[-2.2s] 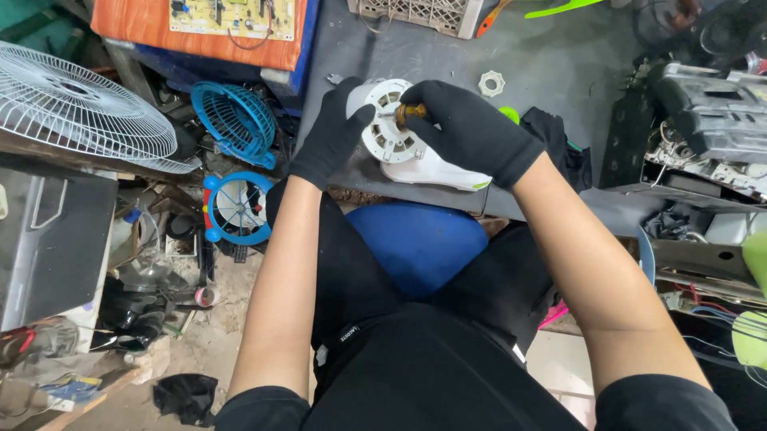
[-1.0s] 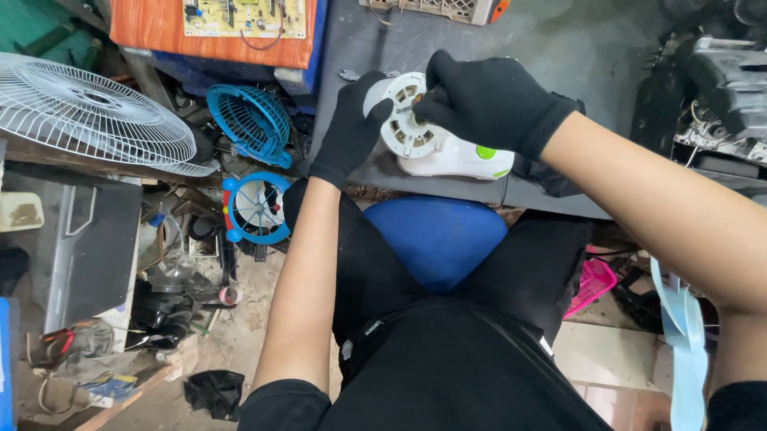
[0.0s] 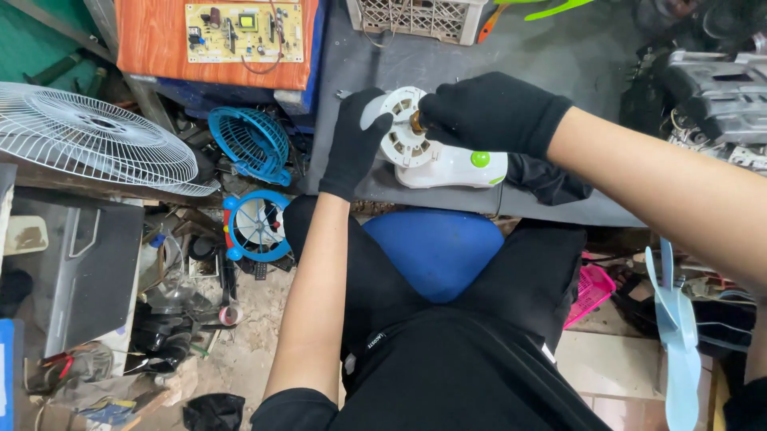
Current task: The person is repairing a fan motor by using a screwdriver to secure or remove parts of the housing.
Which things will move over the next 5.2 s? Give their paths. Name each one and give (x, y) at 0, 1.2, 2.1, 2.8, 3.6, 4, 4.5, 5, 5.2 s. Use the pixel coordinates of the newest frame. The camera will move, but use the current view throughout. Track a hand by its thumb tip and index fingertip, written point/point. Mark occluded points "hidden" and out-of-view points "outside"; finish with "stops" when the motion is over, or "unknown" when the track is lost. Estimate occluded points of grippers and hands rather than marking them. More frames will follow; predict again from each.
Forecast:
white fan motor housing with stand: (410, 139) (402, 135) (403, 142) (400, 135) (391, 131) (396, 135) (425, 141) (428, 135) (420, 131)
stubby amber-handled screwdriver: (417, 121) (415, 116) (414, 131) (409, 125) (404, 126) (416, 122) (538, 55) (550, 142) (544, 138)
left hand: (388, 118)/(380, 93) (384, 109)/(388, 90) (419, 154)/(396, 93) (425, 144)/(409, 98) (411, 138)/(415, 100) (408, 158)/(363, 93) (422, 173)/(397, 101) (413, 158)/(370, 106) (412, 158)/(368, 105)
right hand: (430, 130)/(436, 120) (408, 128)/(426, 107) (424, 142)/(442, 127) (427, 126)/(429, 118) (402, 141)/(430, 124) (407, 129)/(428, 122) (544, 58)/(541, 51) (545, 134)/(568, 118) (442, 185)/(475, 104)

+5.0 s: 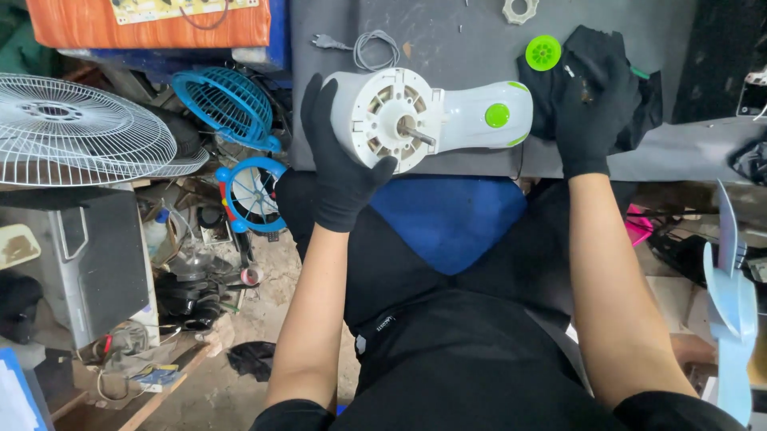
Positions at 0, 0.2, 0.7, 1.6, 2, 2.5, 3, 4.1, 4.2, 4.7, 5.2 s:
white fan motor housing with stand: (413, 120) (401, 118) (374, 124) (371, 116) (359, 119) (361, 114) (370, 121) (372, 106) (371, 108) (369, 111) (377, 111)
left hand: (395, 155)/(331, 86) (392, 158)/(328, 86) (318, 124)/(302, 85) (333, 123)/(321, 71) (340, 126)/(304, 69) (361, 140)/(307, 71) (360, 144)/(314, 74) (364, 114)/(315, 56) (371, 120)/(320, 60) (376, 128)/(317, 62) (385, 134)/(326, 58)
right hand: (579, 80)/(612, 56) (436, 186)/(477, 70) (383, 170)/(370, 89) (362, 151)/(367, 61) (367, 119)/(365, 72) (372, 111)/(371, 60) (363, 160)/(370, 81) (386, 100)/(378, 64) (384, 102)/(379, 63) (379, 108)/(380, 58) (383, 110)/(396, 54)

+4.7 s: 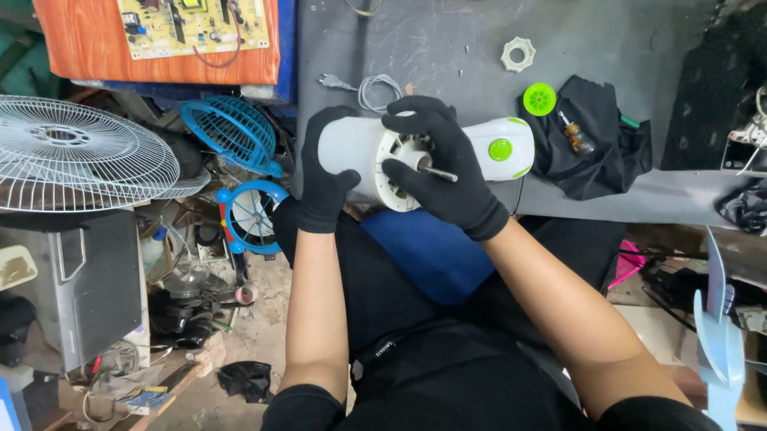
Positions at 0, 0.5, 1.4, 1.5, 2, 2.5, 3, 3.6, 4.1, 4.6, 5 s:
white fan motor housing with stand: (374, 156) (382, 157) (404, 161) (403, 160) (400, 151) (401, 151) (400, 154) (408, 135) (421, 152) (423, 148) (428, 146)
left hand: (379, 167)/(324, 103) (388, 174)/(333, 102) (365, 158)/(353, 102) (368, 157)/(357, 107) (367, 149)/(357, 102) (362, 142)/(357, 104) (352, 129)/(346, 110) (421, 154)/(329, 132) (419, 151)/(328, 110) (414, 162)/(345, 80) (421, 154)/(360, 81)
right hand: (384, 160)/(386, 116) (388, 163)/(402, 114) (421, 226)/(423, 111) (422, 221)/(422, 110) (416, 211)/(418, 103) (417, 196)/(420, 100) (399, 193)/(422, 98) (408, 173)/(442, 82) (454, 156)/(471, 78) (440, 106)/(429, 50) (444, 115)/(433, 63)

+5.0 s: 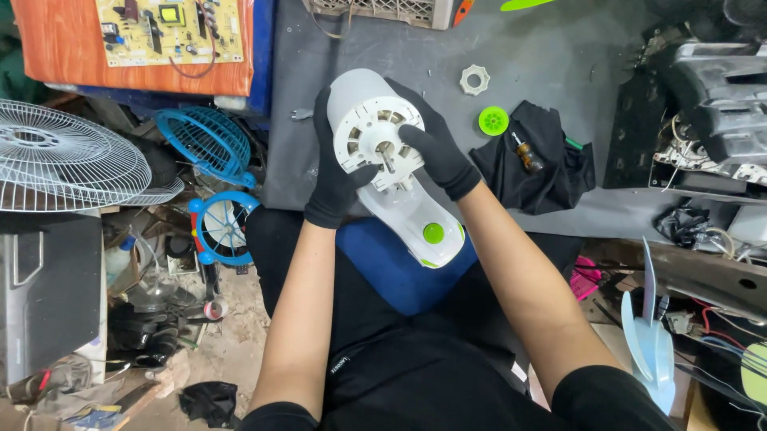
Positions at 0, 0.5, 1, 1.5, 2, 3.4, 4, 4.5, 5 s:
white fan motor housing with stand: (386, 156) (385, 155) (379, 148) (375, 151) (372, 161) (381, 171) (378, 183) (385, 178) (382, 184)
left hand: (380, 162)/(324, 95) (369, 163)/(305, 97) (384, 166)/(316, 118) (383, 169)/(319, 120) (395, 179)/(322, 122) (373, 176)/(308, 126) (368, 180)/(316, 129) (367, 177)/(313, 126) (367, 185)/(313, 122)
right hand: (398, 127)/(391, 82) (399, 152)/(407, 88) (363, 173)/(414, 91) (359, 170)/(408, 95) (360, 182)/(360, 107) (375, 142)/(366, 105) (362, 157)/(357, 132) (393, 145)/(372, 124) (400, 192)/(394, 139)

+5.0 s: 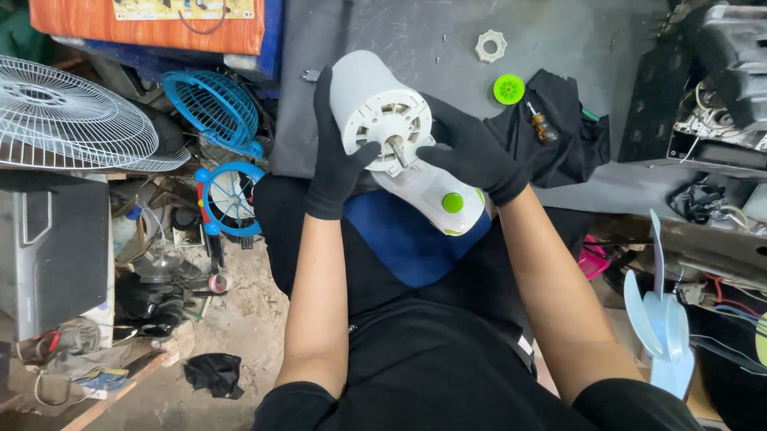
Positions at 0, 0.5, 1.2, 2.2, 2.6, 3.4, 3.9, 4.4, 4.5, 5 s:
white fan motor housing with stand: (395, 141) (385, 146) (387, 116) (400, 120) (415, 134) (419, 144) (406, 136) stops
stubby amber-handled screwdriver: (541, 123) (541, 123) (541, 123) (541, 123) (541, 123) (573, 121) (509, 121) (449, 129) (449, 128) (470, 122)
left hand: (380, 141)/(327, 74) (384, 168)/(336, 87) (358, 138)/(314, 85) (375, 139)/(340, 73) (390, 128)/(372, 73) (388, 139)/(348, 77) (375, 134)/(321, 102) (393, 145)/(337, 102) (398, 148)/(339, 103) (411, 154)/(353, 95)
right hand: (414, 149)/(409, 94) (410, 152)/(415, 113) (368, 156)/(428, 81) (381, 152)/(418, 71) (472, 144)/(490, 61) (564, 113)/(578, 109) (507, 122)/(515, 110) (448, 127)/(448, 120) (448, 126)/(446, 120) (422, 131)/(441, 121)

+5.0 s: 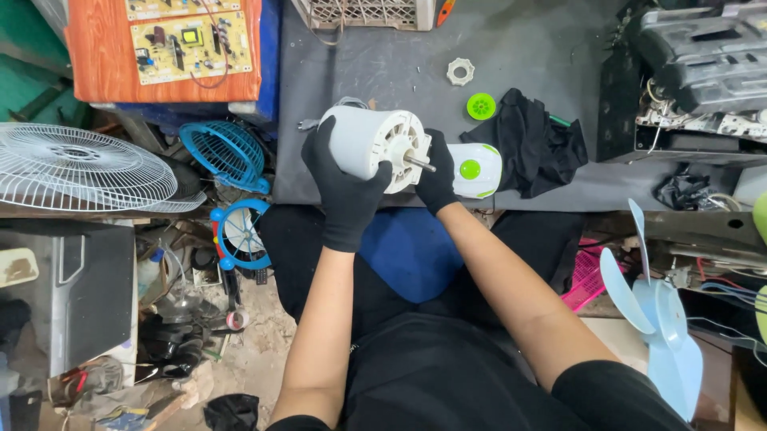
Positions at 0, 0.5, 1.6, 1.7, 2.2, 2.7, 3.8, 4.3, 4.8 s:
white fan motor housing with stand: (391, 151) (396, 148) (395, 137) stops
stubby amber-handled screwdriver: (442, 135) (460, 120) (410, 122) (409, 125) (410, 122) (411, 121) (410, 123) (403, 130) (414, 122)
left hand: (388, 165)/(329, 118) (385, 155)/(327, 111) (387, 133)/(339, 93) (387, 132)/(339, 92) (386, 134)/(340, 95) (386, 132)/(338, 93) (384, 145)/(342, 100) (388, 136)/(337, 95) (388, 128)/(337, 87)
right hand: (404, 149)/(420, 139) (489, 116)/(479, 107) (413, 106)/(425, 103) (415, 109)/(424, 105) (415, 110)/(419, 97) (417, 110)/(432, 106) (424, 113)/(420, 68) (423, 124)/(417, 75) (434, 117)/(433, 75)

